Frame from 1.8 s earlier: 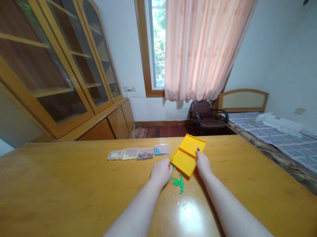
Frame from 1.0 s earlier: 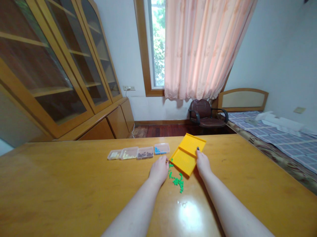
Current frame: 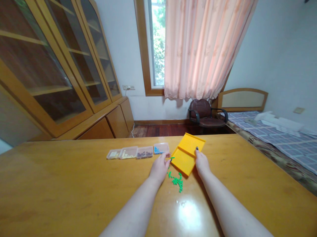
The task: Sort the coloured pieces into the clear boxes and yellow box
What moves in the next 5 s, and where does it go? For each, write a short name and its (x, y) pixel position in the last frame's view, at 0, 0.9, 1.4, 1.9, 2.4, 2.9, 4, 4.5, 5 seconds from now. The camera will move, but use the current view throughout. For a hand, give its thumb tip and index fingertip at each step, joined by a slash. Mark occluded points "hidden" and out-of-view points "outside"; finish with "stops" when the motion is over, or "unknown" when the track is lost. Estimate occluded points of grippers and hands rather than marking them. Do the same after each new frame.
left hand: (170, 161)/(170, 155) (170, 166)/(170, 167) (173, 163)/(174, 162) (176, 168)/(176, 169) (181, 178)/(184, 175) (181, 179)/(183, 176) (177, 173)/(177, 174) (177, 173)/(175, 173) (177, 170)/(175, 171)

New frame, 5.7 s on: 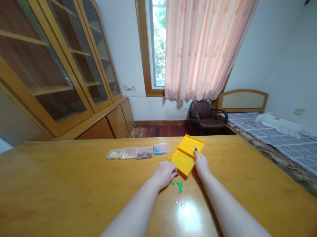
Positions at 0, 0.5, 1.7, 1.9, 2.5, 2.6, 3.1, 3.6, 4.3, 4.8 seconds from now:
left hand: (177, 175)/(176, 175) (176, 171)/(175, 172) (175, 169)/(175, 166) (182, 187)/(182, 179) (180, 183)/(180, 177) (179, 182)/(179, 177) (176, 175)/(178, 175) (178, 175)/(178, 175) (177, 170)/(179, 162) (178, 173)/(179, 169)

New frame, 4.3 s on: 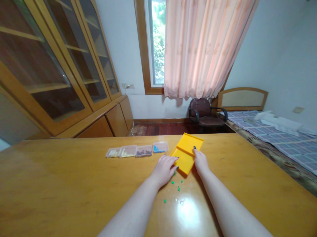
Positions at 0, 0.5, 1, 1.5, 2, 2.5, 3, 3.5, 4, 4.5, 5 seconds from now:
left hand: (177, 168)/(179, 160) (177, 171)/(179, 168) (177, 170)/(179, 165) (168, 180)/(163, 161) (175, 188)/(166, 165) (183, 177)/(178, 160) (174, 167)/(170, 164) (174, 167)/(170, 168) (175, 165)/(172, 155) (176, 172)/(177, 168) (174, 168)/(175, 169)
right hand: (193, 148)/(190, 150) (193, 147)/(190, 150) (193, 148)/(189, 150) (193, 148)/(190, 150) (195, 147)/(191, 150) (200, 146)/(195, 148) (200, 146)/(195, 150) (199, 147)/(195, 149) (194, 147)/(190, 150) (197, 147)/(192, 149) (197, 147)/(192, 150)

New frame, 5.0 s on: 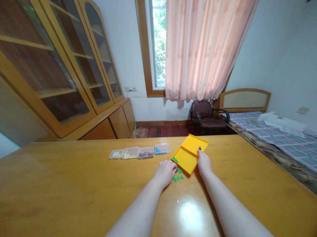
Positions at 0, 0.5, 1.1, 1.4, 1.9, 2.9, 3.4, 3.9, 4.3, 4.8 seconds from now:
left hand: (176, 170)/(176, 170) (176, 164)/(177, 161) (177, 169)/(175, 162) (179, 174)/(177, 170) (176, 172)/(174, 170) (173, 169)/(173, 169) (173, 165)/(173, 167) (173, 162)/(174, 162) (172, 163)/(173, 163) (171, 167)/(170, 169)

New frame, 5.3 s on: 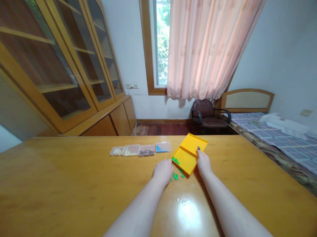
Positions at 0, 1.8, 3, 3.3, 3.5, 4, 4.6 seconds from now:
bunch of small green pieces: (177, 176) (177, 176) (177, 175) (177, 177) (176, 177) (178, 170) (177, 176)
left hand: (171, 164)/(171, 166) (180, 174)/(183, 175) (178, 164)/(183, 162) (179, 165)/(184, 164) (179, 165)/(184, 165) (183, 177)/(180, 169) (181, 174)/(180, 171)

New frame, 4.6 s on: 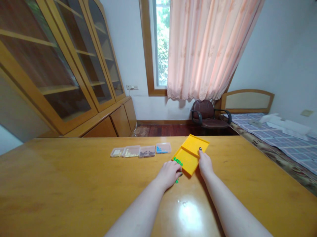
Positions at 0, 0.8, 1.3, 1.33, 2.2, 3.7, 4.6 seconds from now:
bunch of small green pieces: (177, 178) (177, 178) (175, 179) (175, 179) (177, 163) (174, 180) (174, 180)
left hand: (181, 175)/(181, 172) (180, 172)/(180, 173) (177, 163)/(178, 164) (177, 163)/(178, 164) (184, 181)/(180, 178) (172, 167)/(171, 166) (168, 169)/(169, 169)

